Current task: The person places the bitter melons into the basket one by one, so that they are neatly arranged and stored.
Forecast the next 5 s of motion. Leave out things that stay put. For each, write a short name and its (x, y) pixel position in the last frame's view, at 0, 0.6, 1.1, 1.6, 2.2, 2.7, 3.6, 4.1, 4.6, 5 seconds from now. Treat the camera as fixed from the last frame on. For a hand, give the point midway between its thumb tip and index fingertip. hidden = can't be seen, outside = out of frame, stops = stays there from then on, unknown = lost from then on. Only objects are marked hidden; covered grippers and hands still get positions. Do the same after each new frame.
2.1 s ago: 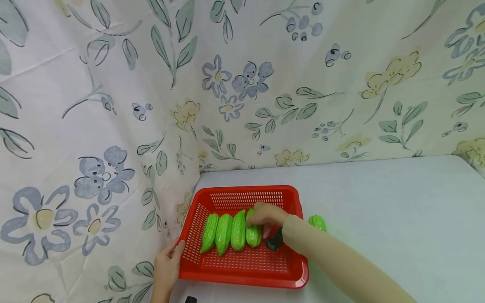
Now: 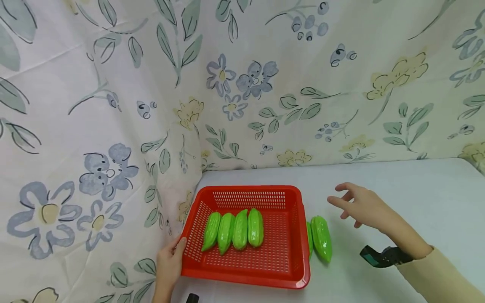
green bitter melon: (321, 238) (321, 238) (322, 239) (321, 239) (326, 228) (330, 213) (279, 210) (265, 217) (268, 228) (269, 232)
right hand: (331, 197) (327, 218) (321, 226) (318, 226) (324, 216) (328, 200) (278, 196) (262, 204) (264, 219) (265, 224)

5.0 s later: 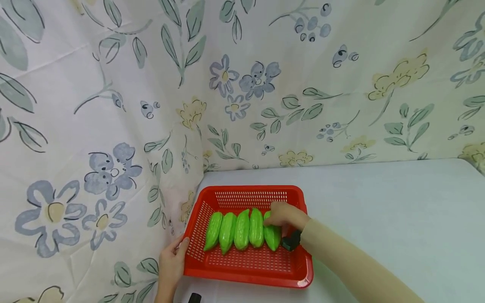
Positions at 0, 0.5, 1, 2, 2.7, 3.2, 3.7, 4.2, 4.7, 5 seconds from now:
green bitter melon: (313, 236) (313, 236) (313, 236) (313, 236) (313, 236) (315, 243) (315, 242) (332, 233) (349, 220) (340, 213)
right hand: (267, 224) (268, 226) (270, 217) (331, 192) (317, 218) (303, 228) (301, 230) (325, 219) (341, 204) (332, 197)

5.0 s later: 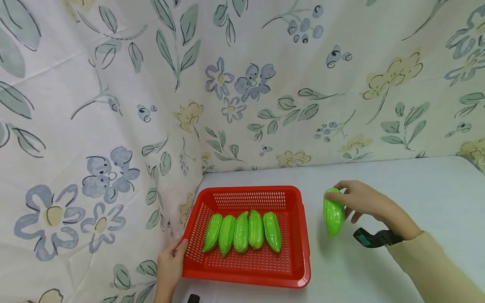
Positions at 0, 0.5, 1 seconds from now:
green bitter melon: (333, 212) (289, 214) (282, 228)
right hand: (328, 197) (284, 200) (276, 212)

